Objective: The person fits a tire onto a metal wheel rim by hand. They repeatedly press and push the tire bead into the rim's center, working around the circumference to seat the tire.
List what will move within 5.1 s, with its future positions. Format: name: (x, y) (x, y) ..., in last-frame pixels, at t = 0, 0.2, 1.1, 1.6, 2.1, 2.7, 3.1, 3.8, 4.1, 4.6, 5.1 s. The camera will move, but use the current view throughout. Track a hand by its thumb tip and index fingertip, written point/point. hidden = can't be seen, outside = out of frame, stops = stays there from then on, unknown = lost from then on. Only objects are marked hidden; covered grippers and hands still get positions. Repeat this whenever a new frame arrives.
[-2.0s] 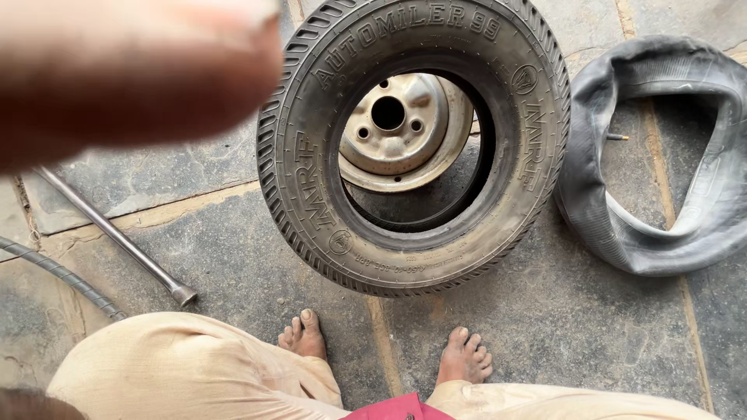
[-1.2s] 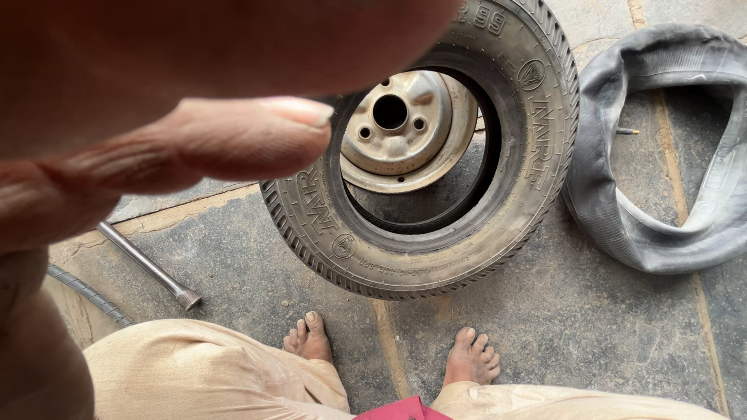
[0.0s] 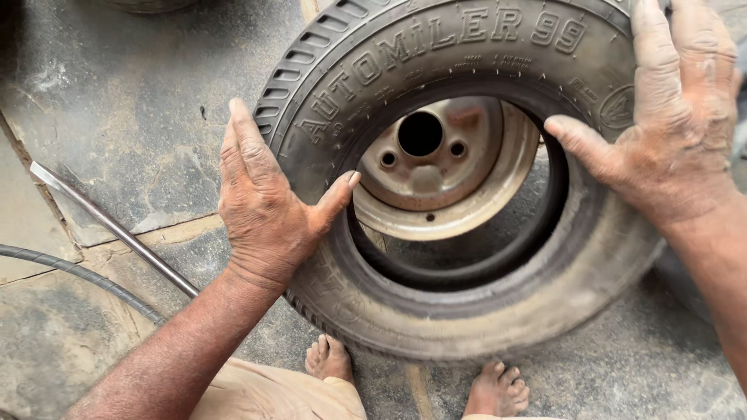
black MRF Automiler tire: (467, 169) (473, 169) (438, 179) (412, 159) (433, 207) (458, 210) (465, 228) (440, 244) (448, 225) (466, 209) (454, 213)
left hand: (353, 182)/(234, 111) (354, 184)/(234, 108) (325, 174)/(204, 103) (334, 174)/(200, 109) (362, 190)/(239, 127) (405, 272)/(379, 212) (418, 279)/(391, 231) (406, 279)/(388, 231) (410, 275)/(388, 236) (411, 275)/(392, 239) (407, 281)/(391, 246)
right hand: (553, 132)/(650, 9) (548, 153)/(656, 17) (577, 137)/(613, 107) (577, 139)/(644, 72) (563, 139)/(675, 15) (568, 131)/(673, 2) (573, 80)/outside (365, 198)/(358, 125) (498, 227)/(517, 187) (454, 303)/(490, 303) (466, 289)/(488, 300)

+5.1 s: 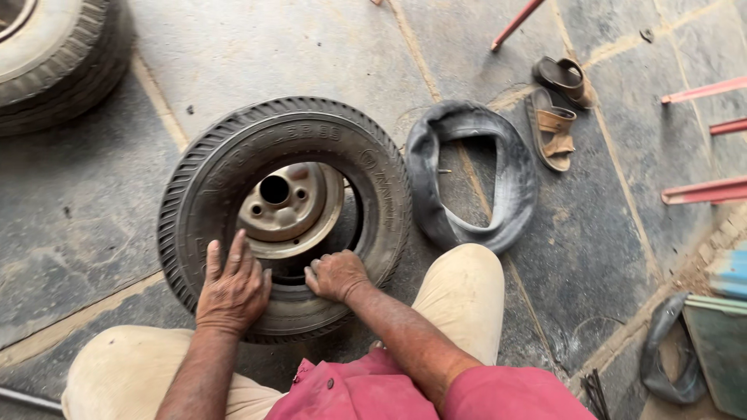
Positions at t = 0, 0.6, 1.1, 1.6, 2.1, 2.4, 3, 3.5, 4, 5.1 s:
black MRF Automiler tire: (285, 218) (282, 218) (283, 219) (279, 215) (277, 215) (278, 214) (294, 213) stops

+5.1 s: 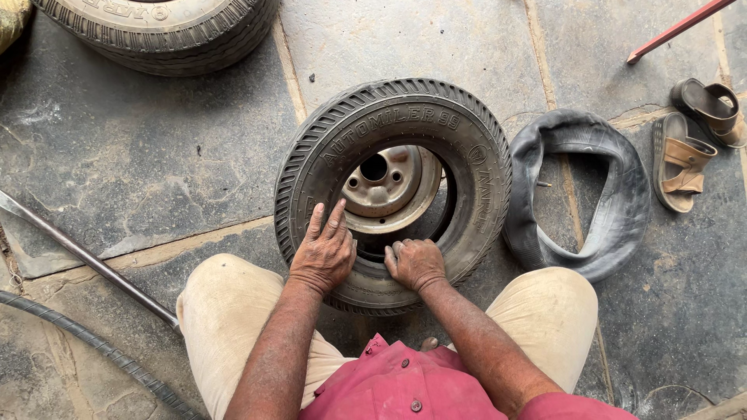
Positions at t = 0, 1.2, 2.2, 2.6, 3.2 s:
black MRF Automiler tire: (392, 196) (392, 192) (386, 212) (376, 206) (387, 194)
left hand: (354, 240)/(339, 234) (354, 239)/(339, 230) (347, 248)/(338, 232) (349, 254)/(335, 233) (363, 255)/(358, 218)
right hand: (387, 249)/(400, 257) (388, 247)/(400, 255) (382, 259)/(395, 266) (376, 256)/(393, 261) (377, 286)/(394, 268)

